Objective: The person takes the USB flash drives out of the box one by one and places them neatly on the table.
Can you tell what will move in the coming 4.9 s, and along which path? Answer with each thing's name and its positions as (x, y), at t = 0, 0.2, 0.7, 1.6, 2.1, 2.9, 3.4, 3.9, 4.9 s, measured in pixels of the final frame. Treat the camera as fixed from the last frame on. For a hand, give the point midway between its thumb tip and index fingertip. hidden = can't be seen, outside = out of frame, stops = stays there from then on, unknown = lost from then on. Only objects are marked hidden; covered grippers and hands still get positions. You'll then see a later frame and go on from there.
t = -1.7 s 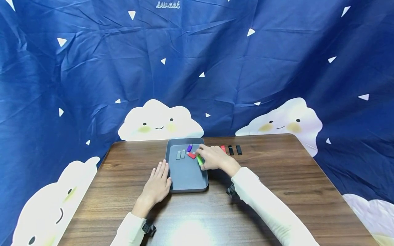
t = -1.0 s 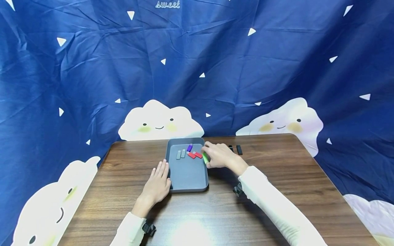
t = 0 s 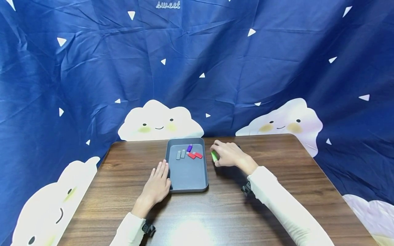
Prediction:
green USB flash drive: (214, 156) (216, 156) (221, 155) (231, 154) (236, 153) (241, 151) (244, 150) (246, 150) (250, 148)
right hand: (218, 156) (220, 156) (225, 154) (235, 155) (240, 153) (245, 152) (247, 151) (249, 150) (252, 149)

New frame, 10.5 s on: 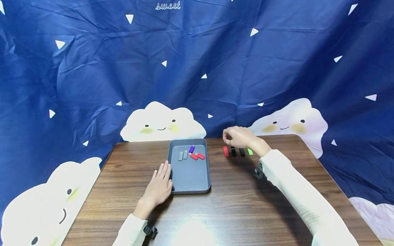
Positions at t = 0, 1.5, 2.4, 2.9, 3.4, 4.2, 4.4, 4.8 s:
right hand: (230, 141) (210, 138) (201, 140) (199, 143) (199, 148) (197, 153) (197, 154) (198, 156)

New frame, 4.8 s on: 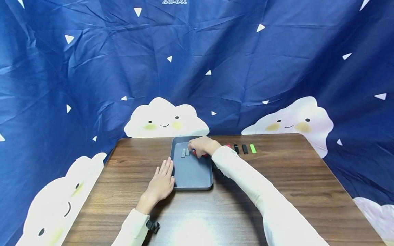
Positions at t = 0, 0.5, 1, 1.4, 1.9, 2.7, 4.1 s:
red USB flash drive: (195, 153) (195, 153) (196, 154) (196, 153) (197, 151) (199, 149) (206, 150)
right hand: (200, 154) (200, 154) (200, 154) (199, 154) (201, 152) (202, 149) (209, 150)

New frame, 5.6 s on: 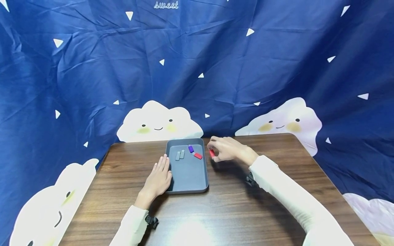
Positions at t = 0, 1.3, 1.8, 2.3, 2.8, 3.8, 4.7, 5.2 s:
red USB flash drive: (212, 154) (221, 159) (223, 159) (224, 160) (225, 161) (225, 164) stops
right hand: (216, 153) (224, 158) (225, 158) (227, 159) (228, 161) (229, 163) stops

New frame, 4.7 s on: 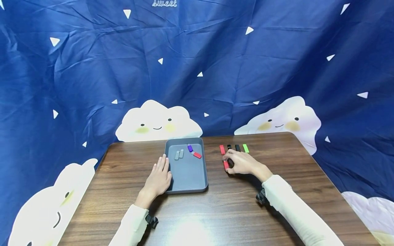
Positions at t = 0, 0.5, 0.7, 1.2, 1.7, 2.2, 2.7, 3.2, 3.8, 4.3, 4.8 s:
right hand: (229, 164) (229, 165) (229, 165) (229, 165) (229, 165) (229, 165) (229, 162) (231, 160) (227, 152) (219, 148) (212, 147)

